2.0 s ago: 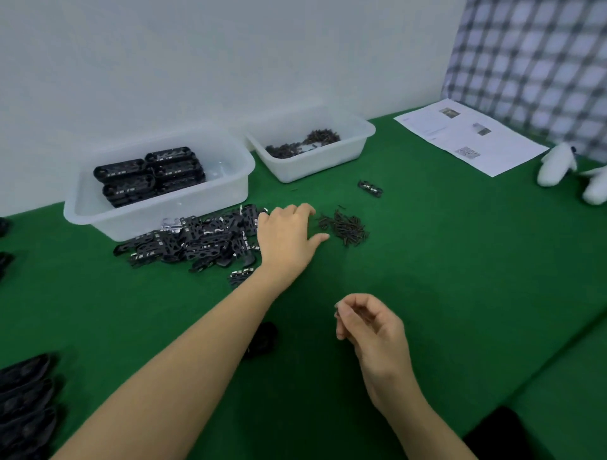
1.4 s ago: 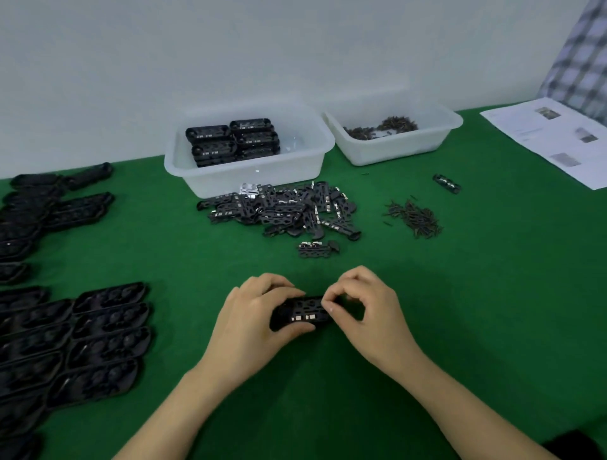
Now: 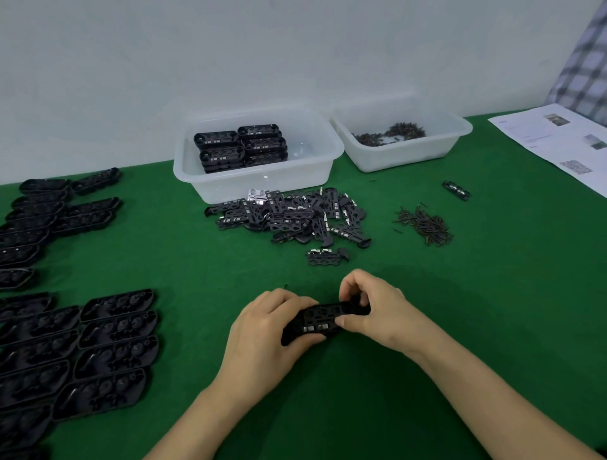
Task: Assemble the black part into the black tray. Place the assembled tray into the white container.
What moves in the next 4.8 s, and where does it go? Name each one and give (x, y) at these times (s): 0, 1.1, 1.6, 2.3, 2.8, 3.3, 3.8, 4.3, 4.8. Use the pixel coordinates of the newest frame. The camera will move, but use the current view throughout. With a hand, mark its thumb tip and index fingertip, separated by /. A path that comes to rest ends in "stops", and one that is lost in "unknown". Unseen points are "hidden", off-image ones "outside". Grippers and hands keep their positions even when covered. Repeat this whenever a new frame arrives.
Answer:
black tray with fitted insert: (322, 320) (323, 319) (319, 314) (318, 314) (318, 314) (309, 315) (289, 245) (275, 194) (264, 155)
left hand: (324, 334)/(318, 304) (324, 334)/(321, 303) (315, 326)/(312, 294) (303, 312)/(306, 301) (305, 309)/(309, 300) (285, 295)/(297, 295) unknown
right hand: (328, 319)/(338, 300) (336, 315)/(332, 308) (323, 326)/(326, 295) (324, 327)/(326, 295) (323, 329)/(327, 298) (322, 334)/(320, 299) unknown

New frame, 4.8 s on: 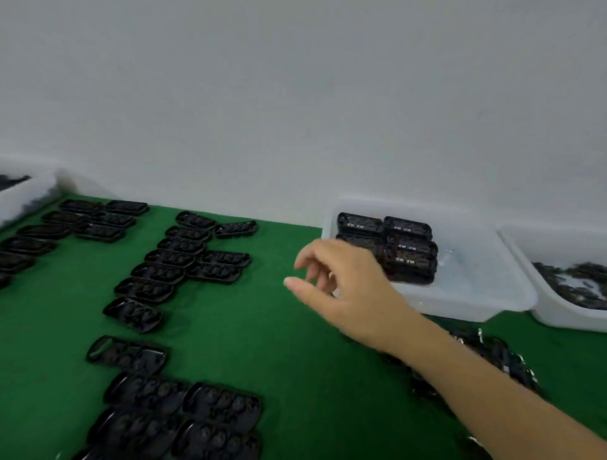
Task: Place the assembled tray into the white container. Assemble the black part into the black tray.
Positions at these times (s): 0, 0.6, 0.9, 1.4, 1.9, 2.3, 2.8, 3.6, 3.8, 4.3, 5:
black plastic tray: (224, 259) hidden hidden hidden outside outside outside outside outside outside outside
black insert with metal contacts: (492, 457) (492, 457) (492, 457) (492, 457) (492, 457) outside (410, 435) (396, 425) (401, 422) (421, 416) outside

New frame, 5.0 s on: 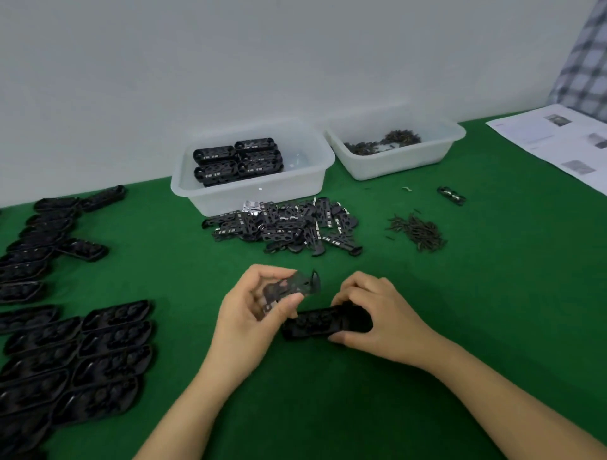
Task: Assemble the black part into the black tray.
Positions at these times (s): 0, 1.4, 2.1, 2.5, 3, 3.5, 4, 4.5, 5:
black plastic tray: (322, 322) (320, 323) (318, 322) (312, 325) (317, 322) (314, 324) (309, 317) stops
black insert with metal contacts: (292, 287) (314, 321) (320, 320) (315, 321) (322, 320) (321, 322) (314, 314) stops
left hand: (300, 299)/(292, 275) (329, 338)/(326, 301) (304, 346)/(307, 325) (311, 343)/(321, 325) (313, 338)/(324, 325) (313, 341)/(313, 312) (305, 336)/(301, 326) (306, 331)/(303, 324) (305, 330)/(303, 324)
right hand: (324, 338)/(325, 306) (322, 336)/(325, 307) (321, 338)/(327, 310) (321, 336)/(325, 308) (386, 250)/(389, 250) (385, 236)/(382, 238) (320, 314)/(321, 314) (328, 308)/(327, 309) (321, 311)/(325, 300)

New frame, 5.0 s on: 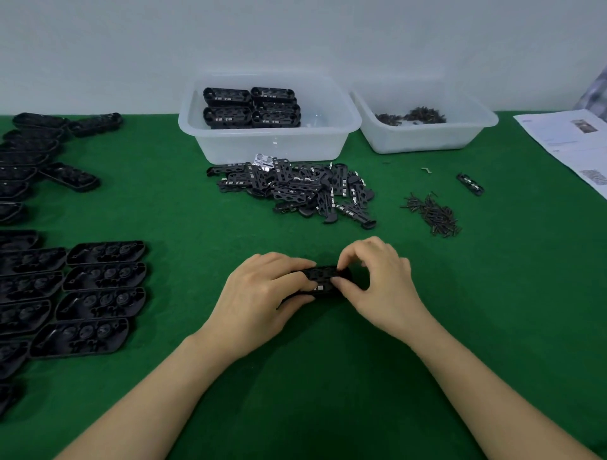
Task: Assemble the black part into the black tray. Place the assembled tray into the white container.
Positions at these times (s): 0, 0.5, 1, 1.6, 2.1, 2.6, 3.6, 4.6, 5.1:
black plastic tray: (320, 282) (321, 280) (316, 280) (323, 280) (323, 279) (321, 278) (306, 180) (280, 109) (272, 87)
black insert with metal contacts: (321, 281) (321, 279) (317, 280) (323, 279) (323, 278) (320, 277) (305, 179) (280, 108) (272, 85)
left hand: (311, 295)/(309, 289) (308, 297)/(308, 286) (309, 297)/(308, 287) (309, 296)/(309, 286) (308, 293)/(309, 285) (307, 294)/(311, 286) (258, 235)/(248, 214) unknown
right hand: (328, 278)/(336, 268) (327, 278)/(327, 268) (328, 280)/(326, 278) (330, 282)/(337, 265) (332, 277)/(338, 268) (321, 272)/(334, 268) (313, 193)/(316, 168) unknown

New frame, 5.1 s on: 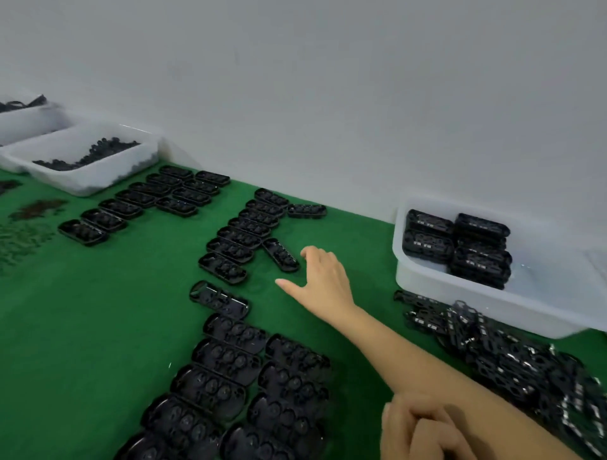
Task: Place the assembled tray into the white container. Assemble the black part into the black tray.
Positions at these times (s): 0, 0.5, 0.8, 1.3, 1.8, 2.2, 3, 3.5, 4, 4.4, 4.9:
black plastic tray: (281, 254) (396, 397) outside outside outside outside outside outside outside outside outside

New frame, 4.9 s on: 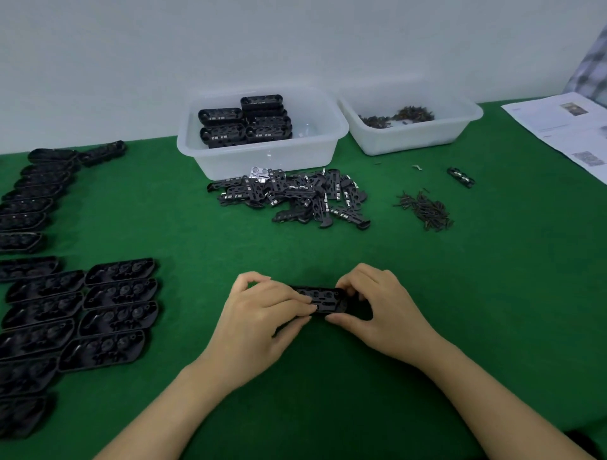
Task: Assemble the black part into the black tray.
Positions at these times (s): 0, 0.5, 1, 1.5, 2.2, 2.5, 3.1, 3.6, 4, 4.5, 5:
black plastic tray: (321, 302) (315, 301) (312, 297) (312, 296) (311, 296) (294, 302) (311, 296) (311, 296) (330, 296) (334, 297) (315, 298)
black insert with metal contacts: (321, 300) (316, 300) (314, 297) (315, 296) (314, 295) (297, 301) (313, 295) (313, 295) (329, 296) (325, 298) (310, 297)
left hand: (310, 317)/(316, 311) (298, 311)/(304, 309) (297, 313)/(308, 308) (293, 316)/(307, 305) (296, 316)/(306, 304) (312, 299)/(302, 293) (282, 281)/(300, 301) (299, 286)/(312, 269) (322, 299)/(325, 293) (333, 296)/(331, 288) (316, 309)/(310, 281)
right hand: (323, 317)/(334, 293) (324, 316)/(331, 293) (361, 250)/(369, 251) (402, 198)/(399, 202) (343, 253)/(339, 255) (303, 274)/(301, 275) (410, 207)/(408, 210) (329, 304)/(331, 272) (324, 309)/(326, 279) (324, 308)/(327, 281) (320, 302)/(323, 281)

